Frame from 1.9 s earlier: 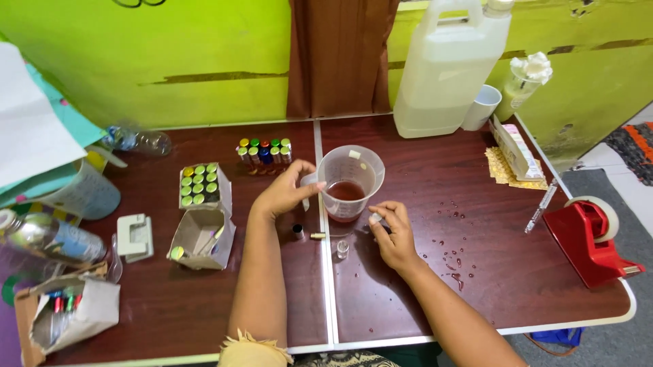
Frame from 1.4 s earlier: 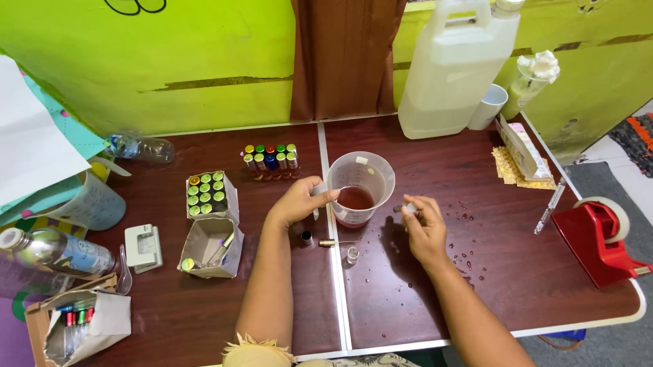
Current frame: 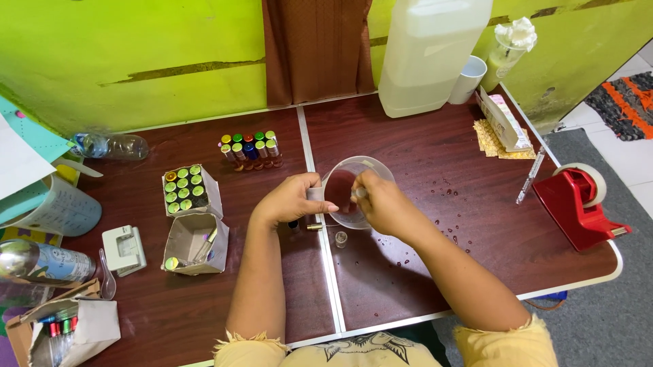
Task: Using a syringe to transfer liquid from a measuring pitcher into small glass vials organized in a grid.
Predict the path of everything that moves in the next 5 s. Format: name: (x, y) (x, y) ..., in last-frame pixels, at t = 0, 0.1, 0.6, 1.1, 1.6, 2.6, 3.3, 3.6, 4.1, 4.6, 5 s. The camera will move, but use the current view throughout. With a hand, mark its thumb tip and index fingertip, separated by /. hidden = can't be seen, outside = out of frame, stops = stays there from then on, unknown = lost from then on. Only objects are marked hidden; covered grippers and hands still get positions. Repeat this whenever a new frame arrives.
clear plastic measuring pitcher: (353, 190) (352, 189) (352, 190) (350, 187) (350, 178) (338, 170) stops
clear plastic syringe: (358, 194) (356, 192) (355, 194) (353, 192) (372, 191) (352, 221) (350, 223) stops
left hand: (332, 211)/(317, 202) (331, 212)/(316, 203) (332, 212)/(317, 203) (330, 209)/(315, 201) (335, 199)/(317, 197) (322, 183)/(310, 185) (319, 185)/(308, 188) stops
right hand: (356, 202)/(355, 191) (356, 202)/(354, 193) (350, 204)/(352, 194) (355, 194)/(359, 179) (373, 190)/(377, 176) (344, 216)/(354, 198) (348, 218)/(353, 205) (346, 219)/(350, 207) stops

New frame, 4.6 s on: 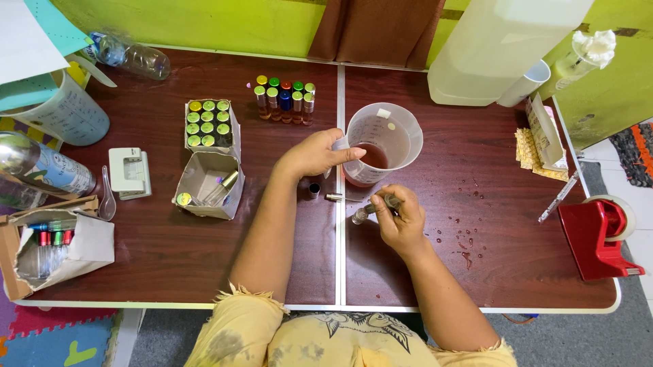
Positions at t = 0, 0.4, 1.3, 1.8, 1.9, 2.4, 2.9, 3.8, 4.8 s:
clear plastic syringe: (381, 205) (380, 205) (380, 205) (379, 205) (379, 206) (379, 206) (379, 207) (378, 206) (396, 198)
right hand: (377, 196)/(384, 188) (377, 196)/(384, 189) (376, 195)/(380, 192) (375, 196)/(380, 193) (375, 196)/(380, 193) (376, 197)/(380, 196) (374, 196)/(380, 195) (375, 196)/(380, 195) (421, 204)/(408, 184)

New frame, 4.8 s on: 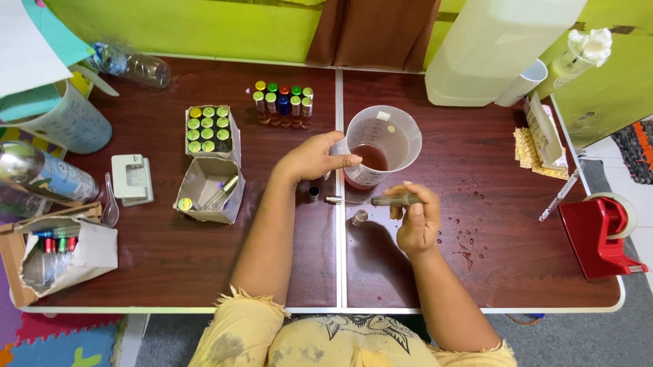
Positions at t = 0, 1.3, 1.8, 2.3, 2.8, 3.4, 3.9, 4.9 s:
clear plastic measuring pitcher: (380, 145) (407, 176) (407, 173) (404, 166) (391, 155) (377, 146) stops
clear plastic syringe: (395, 200) (400, 184) (406, 182) (435, 179) (437, 198) (388, 209) (381, 207) (378, 207)
left hand: (359, 162)/(344, 158) (379, 207)/(366, 186) (384, 207)/(367, 185) (384, 199)/(369, 181) (377, 187)/(357, 174) (364, 175)/(344, 168) stops
right hand: (420, 205)/(407, 185) (396, 188)/(404, 182) (399, 185)/(409, 173) (476, 184)/(473, 179) (450, 200)/(472, 196) (388, 204)/(400, 188) (379, 203)/(384, 187) (379, 203)/(381, 190)

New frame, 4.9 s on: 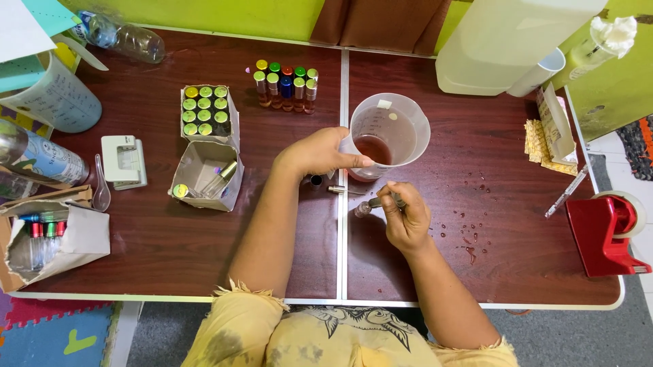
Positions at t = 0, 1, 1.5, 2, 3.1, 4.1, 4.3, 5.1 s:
clear plastic measuring pitcher: (386, 136) (387, 136) (395, 142) (410, 156) (411, 164) (391, 139) stops
clear plastic syringe: (384, 201) (382, 202) (422, 195) (427, 169) (405, 173) (429, 166) (435, 180) (388, 201)
left hand: (373, 167)/(351, 158) (373, 167)/(352, 158) (370, 171)/(352, 156) (383, 193)/(367, 169) (379, 200)/(367, 175) (374, 163)/(354, 155) stops
right hand: (385, 196)/(387, 183) (382, 197)/(383, 186) (462, 203)/(450, 180) (428, 170)/(426, 158) (397, 178)/(402, 171) (448, 171)/(452, 162) (476, 181)/(469, 168) (387, 186)/(391, 180)

